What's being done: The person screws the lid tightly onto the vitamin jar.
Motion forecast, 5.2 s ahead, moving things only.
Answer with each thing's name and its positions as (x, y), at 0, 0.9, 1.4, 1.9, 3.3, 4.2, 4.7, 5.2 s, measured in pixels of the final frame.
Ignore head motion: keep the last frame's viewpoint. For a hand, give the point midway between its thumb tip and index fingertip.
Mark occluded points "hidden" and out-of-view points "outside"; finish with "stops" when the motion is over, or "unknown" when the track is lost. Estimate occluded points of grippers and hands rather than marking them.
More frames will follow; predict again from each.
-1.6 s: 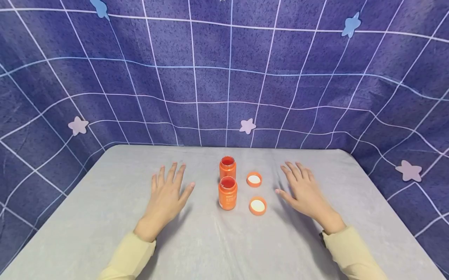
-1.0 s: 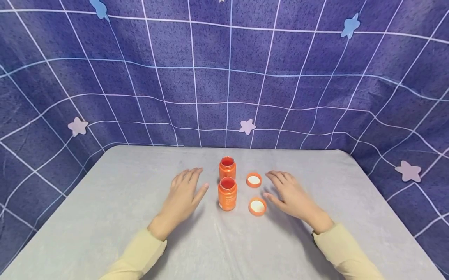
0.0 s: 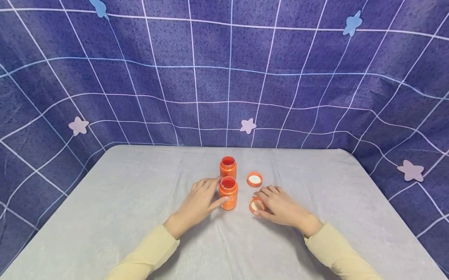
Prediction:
orange jar lid: (257, 206) (258, 205) (258, 197) (255, 188) (244, 179) (239, 177) (234, 178) (231, 181)
right hand: (249, 204) (252, 204) (252, 197) (250, 189) (239, 179) (233, 178) (230, 180) (225, 182)

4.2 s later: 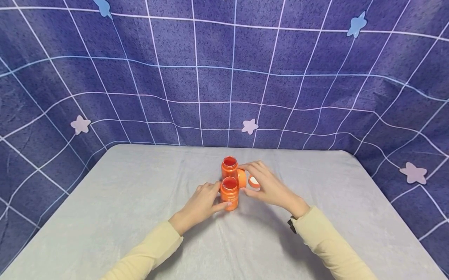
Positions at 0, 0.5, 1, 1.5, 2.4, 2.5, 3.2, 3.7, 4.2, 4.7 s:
orange jar lid: (241, 178) (236, 179) (233, 181) (231, 182) stops
right hand: (235, 179) (232, 180) (227, 183) stops

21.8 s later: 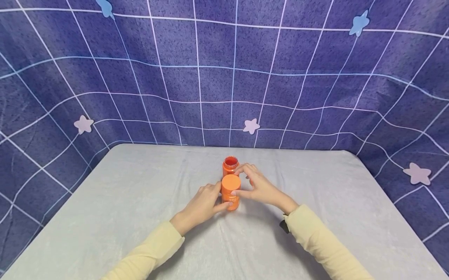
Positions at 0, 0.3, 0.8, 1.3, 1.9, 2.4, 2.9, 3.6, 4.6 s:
right hand: (229, 185) (228, 184) (228, 182) (229, 182) (229, 183) (229, 183) (228, 183) (228, 184) (237, 173)

